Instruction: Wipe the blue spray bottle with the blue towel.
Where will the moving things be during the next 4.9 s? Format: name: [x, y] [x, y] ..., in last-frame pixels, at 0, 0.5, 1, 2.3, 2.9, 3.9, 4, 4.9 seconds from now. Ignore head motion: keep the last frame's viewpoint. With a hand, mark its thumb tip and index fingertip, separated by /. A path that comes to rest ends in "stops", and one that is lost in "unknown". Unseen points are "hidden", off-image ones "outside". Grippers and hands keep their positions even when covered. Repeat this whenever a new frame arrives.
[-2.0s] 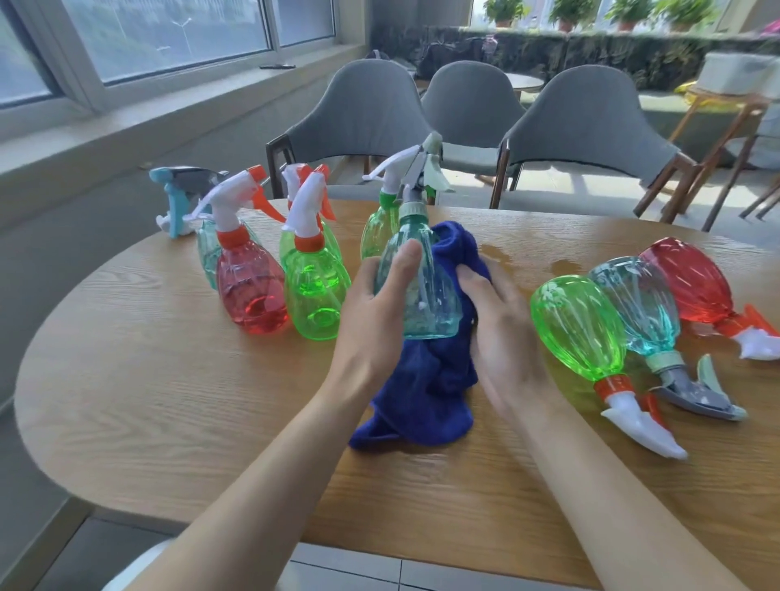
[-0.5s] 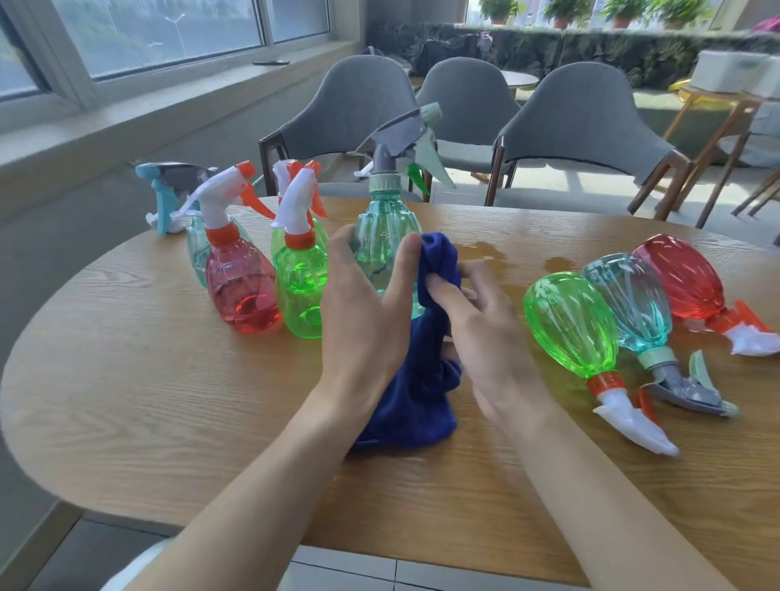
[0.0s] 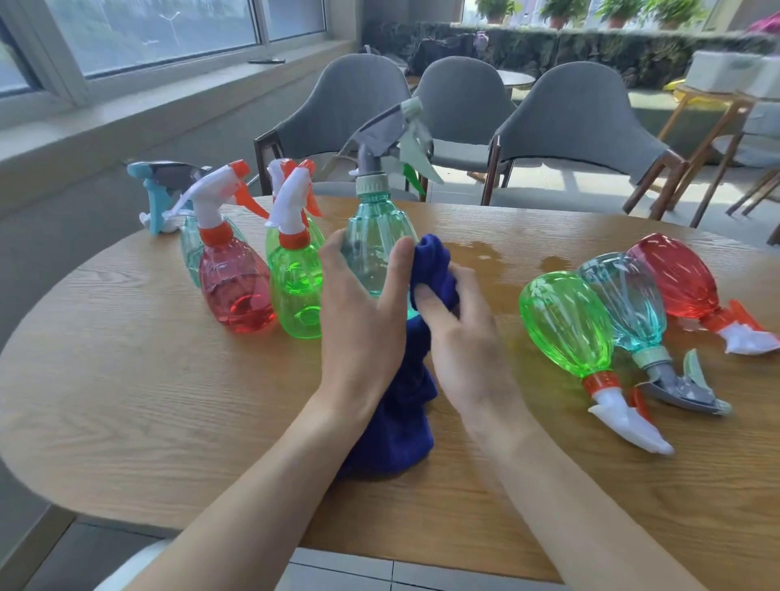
blue spray bottle with grey trigger head: [379, 238] [380, 241] [405, 253] [397, 271] [408, 268] [435, 276] [411, 268] [374, 243]
dark blue towel: [406, 378] [409, 367] [414, 351] [415, 350] [426, 347] [428, 370] [424, 353] [410, 332]
left hand: [403, 238]/[358, 229] [395, 236]/[372, 240] [391, 236]/[402, 255] [385, 237]/[384, 246] [404, 239]/[395, 241] [426, 256]/[421, 251] [402, 239]/[399, 244] [356, 223]/[360, 238]
right hand: [422, 281]/[412, 275] [430, 271]/[415, 250] [447, 258]/[430, 245] [424, 298]/[431, 293] [435, 266]/[434, 254] [468, 250]/[461, 266] [439, 260]/[443, 277] [391, 304]/[420, 284]

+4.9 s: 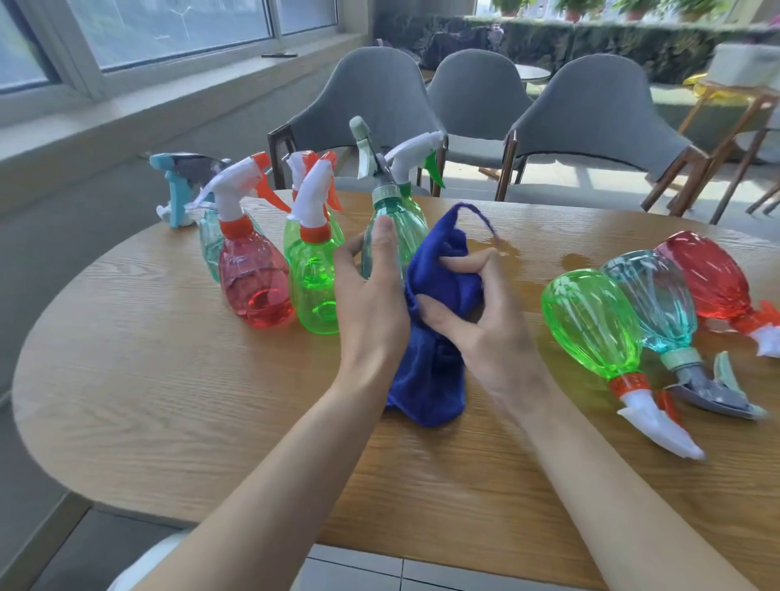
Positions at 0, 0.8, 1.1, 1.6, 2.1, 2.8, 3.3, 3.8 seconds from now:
blue spray bottle with grey trigger head: [397, 238] [425, 248] [441, 261] [439, 256] [467, 276] [448, 265] [471, 266] [465, 260]
dark blue towel: [434, 329] [438, 345] [438, 359] [442, 350] [446, 373] [462, 344] [464, 356] [459, 351]
left hand: [381, 217]/[382, 232] [396, 214]/[414, 228] [417, 225]/[433, 243] [411, 225]/[426, 243] [450, 247]/[458, 254] [482, 278]/[437, 241] [473, 269]/[460, 250] [453, 251]/[448, 246]
right hand: [416, 300]/[446, 280] [464, 255]/[455, 260] [473, 249]/[458, 253] [467, 247]/[450, 236] [494, 245]/[459, 247] [489, 252]/[460, 247] [511, 249]/[484, 240] [496, 254]/[480, 244]

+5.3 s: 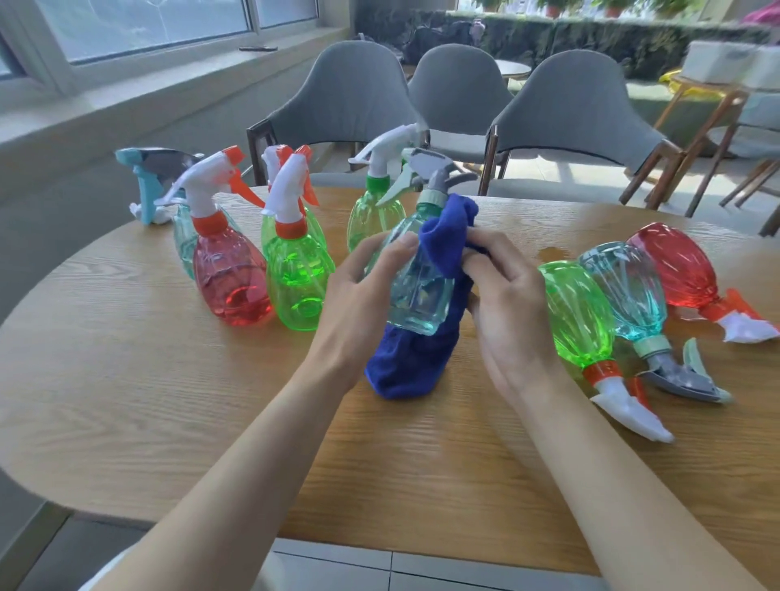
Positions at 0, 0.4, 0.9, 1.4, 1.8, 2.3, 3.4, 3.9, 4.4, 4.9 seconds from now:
blue spray bottle with grey trigger head: [417, 258] [413, 258] [394, 238] [423, 249] [426, 256] [452, 280] [454, 286] [445, 278] [452, 288] [438, 272]
dark blue towel: [446, 317] [447, 311] [434, 320] [454, 319] [456, 320] [468, 289] [484, 266] [475, 273] [489, 264] [464, 255]
left hand: [414, 239]/[419, 243] [414, 242]/[410, 236] [394, 207]/[382, 225] [425, 254]/[408, 228] [445, 268]/[420, 225] [463, 313]/[441, 238] [450, 272]/[435, 279] [467, 302]/[432, 269] [444, 263]/[443, 275] [460, 276]/[421, 261]
right hand: [457, 254]/[440, 233] [457, 250]/[444, 225] [452, 283]/[453, 278] [480, 260]/[465, 254] [466, 236]/[472, 251] [470, 231]/[469, 247] [484, 240]/[459, 254] [476, 242]/[451, 254] [483, 228]/[444, 240] [466, 232]/[457, 253]

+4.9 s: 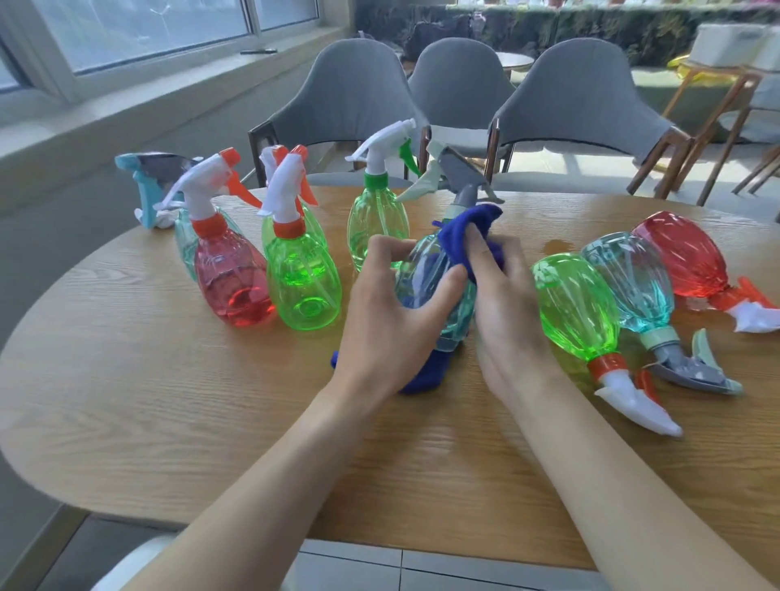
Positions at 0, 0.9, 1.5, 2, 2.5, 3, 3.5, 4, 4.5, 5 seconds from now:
blue spray bottle with grey trigger head: [436, 268] [412, 251] [380, 244] [392, 243] [391, 249] [397, 255] [422, 280] [433, 294] [431, 293] [431, 300]
dark blue towel: [462, 250] [460, 326] [457, 317] [447, 319] [453, 312] [450, 332] [444, 253] [460, 272] [486, 271] [450, 250]
left hand: [458, 271]/[420, 257] [450, 263]/[410, 246] [431, 234]/[392, 221] [445, 243]/[400, 226] [439, 258]/[395, 227] [447, 268]/[409, 238] [467, 289]/[438, 262] [471, 311]/[453, 264] [466, 308]/[442, 265] [466, 314]/[445, 260]
right hand: [464, 227]/[456, 248] [475, 229]/[451, 246] [477, 260]/[481, 230] [464, 260]/[458, 237] [476, 252]/[466, 229] [474, 245]/[452, 234] [463, 242]/[433, 256] [453, 253]/[427, 245] [516, 229]/[503, 233] [428, 249]/[450, 230]

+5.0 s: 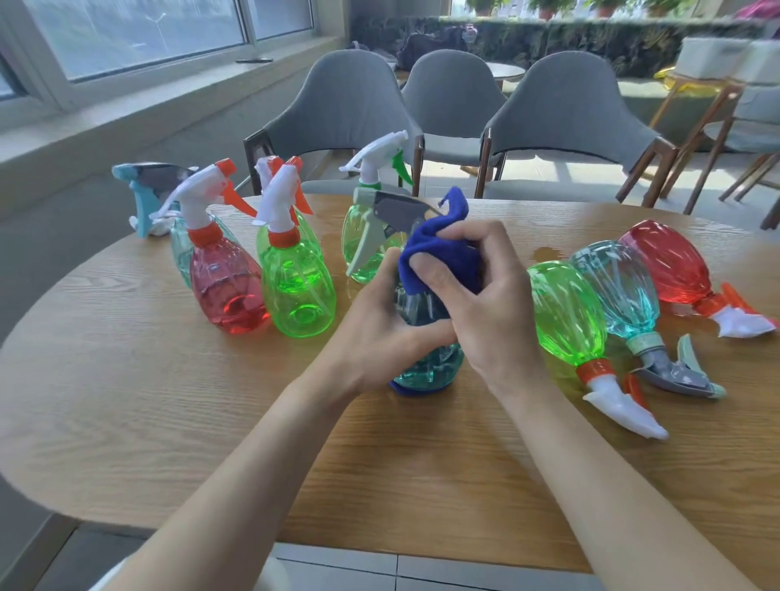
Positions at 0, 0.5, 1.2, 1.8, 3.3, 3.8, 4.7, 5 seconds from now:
blue spray bottle with grey trigger head: [423, 307] [432, 308] [444, 325] [407, 299] [413, 310] [402, 307] [400, 310] [395, 320]
dark blue towel: [441, 258] [459, 260] [480, 265] [464, 278] [472, 281] [452, 290] [458, 296] [453, 298]
left hand: [457, 321]/[436, 268] [475, 330]/[449, 285] [480, 330]/[467, 284] [422, 287]/[427, 257] [450, 281]/[437, 275] [432, 272]/[424, 273] [433, 280]/[420, 285] [441, 304]/[427, 299]
right hand: [420, 258]/[441, 240] [408, 261]/[461, 246] [510, 232]/[472, 236] [504, 227]/[474, 225] [450, 239]/[468, 235] [444, 248]/[442, 224] [477, 218]/[444, 255] [469, 228]/[429, 255]

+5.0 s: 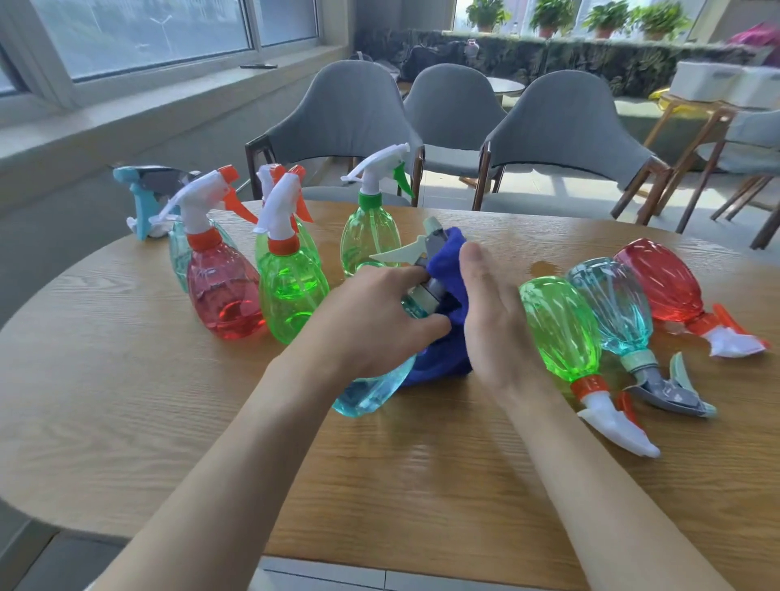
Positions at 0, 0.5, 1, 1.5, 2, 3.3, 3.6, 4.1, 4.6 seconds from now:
blue spray bottle with grey trigger head: [392, 331] [388, 341] [382, 343] [368, 331] [373, 342] [372, 339] [372, 339] [387, 317] [389, 325]
dark blue towel: [451, 311] [452, 332] [452, 341] [446, 331] [443, 334] [454, 336] [455, 337] [454, 352] [460, 335]
left hand: [439, 317]/[425, 311] [436, 339]/[436, 315] [429, 346]/[439, 302] [414, 332]/[425, 294] [423, 354]/[420, 333] [422, 353]/[427, 328] [417, 356]/[422, 334] [432, 324]/[434, 275] [401, 254]/[414, 261]
right hand: [469, 243]/[427, 267] [469, 248]/[445, 275] [480, 249]/[458, 291] [477, 242]/[450, 275] [456, 259]/[453, 296] [469, 268]/[447, 288] [460, 280]/[438, 278] [471, 283]/[461, 287] [489, 263]/[466, 266]

